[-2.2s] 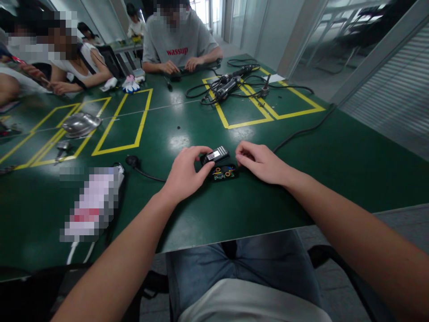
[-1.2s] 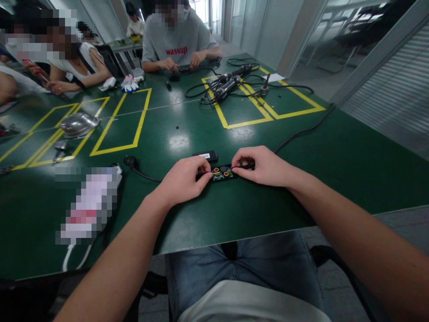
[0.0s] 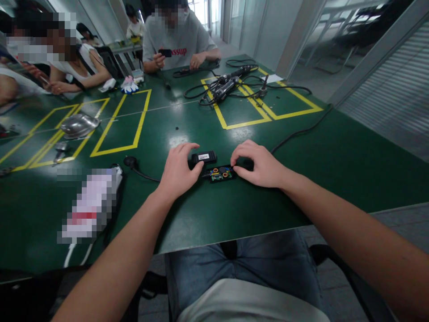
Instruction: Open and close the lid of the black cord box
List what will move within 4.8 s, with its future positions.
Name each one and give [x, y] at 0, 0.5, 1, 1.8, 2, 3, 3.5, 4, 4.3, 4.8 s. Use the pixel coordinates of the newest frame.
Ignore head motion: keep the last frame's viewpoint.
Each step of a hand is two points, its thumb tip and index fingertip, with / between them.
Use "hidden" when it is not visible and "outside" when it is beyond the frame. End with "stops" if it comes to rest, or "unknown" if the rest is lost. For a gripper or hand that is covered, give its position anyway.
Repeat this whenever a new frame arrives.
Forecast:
black cord box lid with white label: [204, 157] [220, 168] [220, 171] [207, 156] [204, 158] [203, 157] [203, 157] [216, 162] [221, 172] [221, 172]
left hand: [199, 163]/[200, 151] [217, 175]/[220, 162] [217, 180]/[221, 166] [203, 163]/[201, 153] [199, 164]/[198, 158] [203, 175]/[204, 180] [197, 162]/[196, 156] [214, 171]/[214, 158] [218, 180]/[220, 168] [219, 180]/[220, 168]
right hand: [234, 168]/[234, 170] [236, 159]/[232, 162] [229, 166]/[231, 169] [233, 163]/[236, 169] [232, 171]/[235, 171] [236, 169]/[237, 173] [235, 166]/[236, 170] [236, 156]/[237, 166] [231, 163]/[235, 168] [229, 167]/[234, 170]

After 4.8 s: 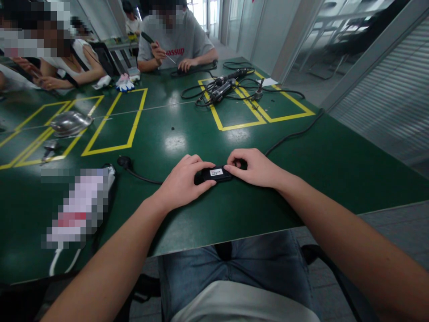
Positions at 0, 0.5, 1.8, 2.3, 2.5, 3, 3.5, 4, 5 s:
black cord box lid with white label: [216, 174] [197, 159] [197, 157] [196, 158] [198, 157] [216, 174] [217, 174] [217, 173] [198, 158]
left hand: [214, 181]/[215, 169] [194, 163]/[193, 157] [199, 176]/[198, 181] [193, 163]/[193, 156] [197, 163]/[196, 153] [214, 182]/[216, 169] [214, 183]/[216, 169] [214, 183]/[216, 169] [198, 167]/[197, 165]
right hand: [223, 168]/[229, 171] [227, 173]/[231, 172] [227, 171]/[231, 174] [232, 168]/[233, 172] [232, 165]/[233, 170] [225, 166]/[229, 170] [225, 167]/[230, 170] [225, 167]/[230, 171] [229, 175]/[231, 174]

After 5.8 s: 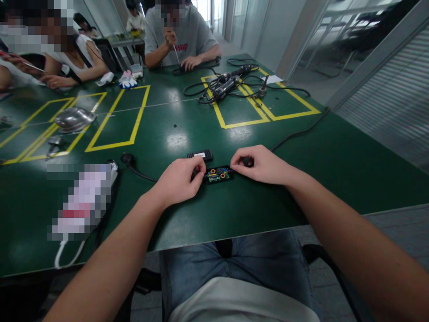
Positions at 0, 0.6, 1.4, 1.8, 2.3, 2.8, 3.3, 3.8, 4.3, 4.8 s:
black cord box lid with white label: [200, 156] [200, 156] [201, 155] [217, 172] [218, 171] [219, 172] [218, 171] [195, 152] stops
left hand: [200, 174]/[202, 177] [200, 175]/[200, 178] [200, 161]/[199, 150] [216, 180]/[219, 166] [217, 181]/[220, 166] [218, 181]/[220, 166] [217, 180]/[220, 166] [193, 157]/[193, 151] [205, 174]/[202, 172] [207, 177]/[204, 177]
right hand: [232, 167]/[232, 172] [231, 168]/[232, 172] [232, 161]/[233, 166] [228, 159]/[230, 165] [227, 165]/[231, 168] [227, 165]/[232, 169] [225, 165]/[232, 169] [229, 169]/[234, 170] [228, 175]/[231, 172] [229, 175]/[231, 172]

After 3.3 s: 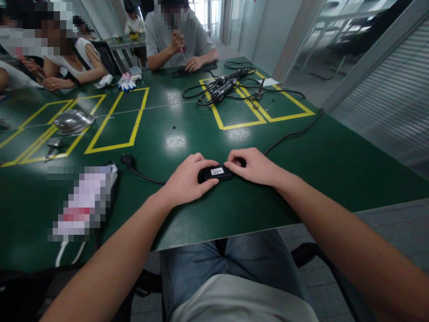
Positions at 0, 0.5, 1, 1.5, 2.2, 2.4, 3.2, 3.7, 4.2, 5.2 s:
black cord box lid with white label: [217, 172] [194, 153] [193, 153] [193, 153] [193, 153] [193, 153] [198, 153] [217, 172] [217, 172] [211, 160]
left hand: [216, 180]/[219, 167] [192, 158]/[191, 152] [204, 175]/[201, 173] [206, 178]/[203, 178] [201, 175]/[199, 179] [202, 172]/[201, 177] [196, 161]/[197, 148] [213, 181]/[219, 168] [212, 181]/[218, 167] [206, 169]/[208, 157]
right hand: [224, 166]/[230, 170] [227, 169]/[232, 171] [227, 176]/[229, 173] [227, 175]/[230, 173] [228, 172]/[230, 174] [228, 172]/[231, 174] [229, 163]/[225, 159] [226, 162]/[226, 166] [226, 166]/[227, 168] [230, 164]/[230, 170]

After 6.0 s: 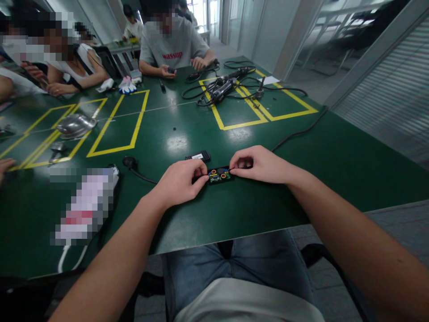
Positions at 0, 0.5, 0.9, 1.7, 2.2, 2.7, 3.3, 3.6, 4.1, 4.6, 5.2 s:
black cord box lid with white label: [198, 157] [198, 157] [198, 157] [219, 173] [220, 173] [207, 156] [199, 158] [199, 158] [199, 158] [201, 159] [219, 171]
left hand: [206, 178]/[205, 179] [203, 177]/[201, 182] [203, 175]/[203, 178] [217, 183]/[222, 169] [217, 182]/[222, 168] [204, 165]/[204, 155] [208, 178]/[207, 178] [208, 174]/[205, 176] [204, 174]/[205, 178] [198, 165]/[199, 153] [217, 180]/[221, 168]
right hand: [230, 174]/[231, 174] [230, 170]/[233, 174] [231, 171]/[233, 174] [230, 166]/[226, 164] [227, 169]/[226, 168] [230, 165]/[230, 167] [229, 173]/[231, 174] [230, 170]/[231, 172] [229, 170]/[233, 174] [232, 167]/[226, 162] [231, 164]/[227, 166]

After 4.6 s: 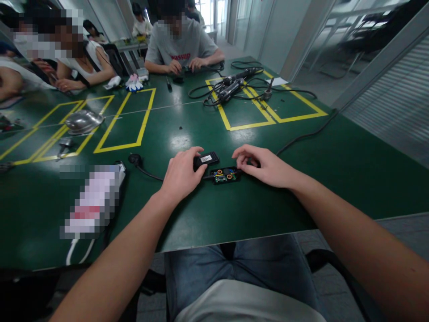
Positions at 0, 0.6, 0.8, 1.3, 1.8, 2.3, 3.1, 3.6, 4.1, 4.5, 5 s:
black cord box lid with white label: [206, 159] [225, 172] [225, 172] [226, 170] [223, 173] [224, 175] [220, 159] stops
left hand: [203, 165]/[204, 152] [222, 180]/[226, 168] [222, 179]/[225, 168] [233, 181]/[226, 171] [233, 184]/[221, 171] [226, 185]/[216, 177] [218, 166]/[214, 158] [213, 165]/[211, 157] [209, 164]/[208, 160] [206, 180]/[204, 180] [208, 173]/[204, 177]
right hand: [238, 168]/[232, 163] [237, 165]/[232, 167] [231, 169]/[230, 170] [229, 164]/[231, 169] [228, 165]/[226, 169] [230, 182]/[229, 175] [228, 165]/[223, 158] [224, 164]/[223, 158] [231, 166]/[233, 158] [238, 175]/[239, 174] [241, 170]/[243, 172]

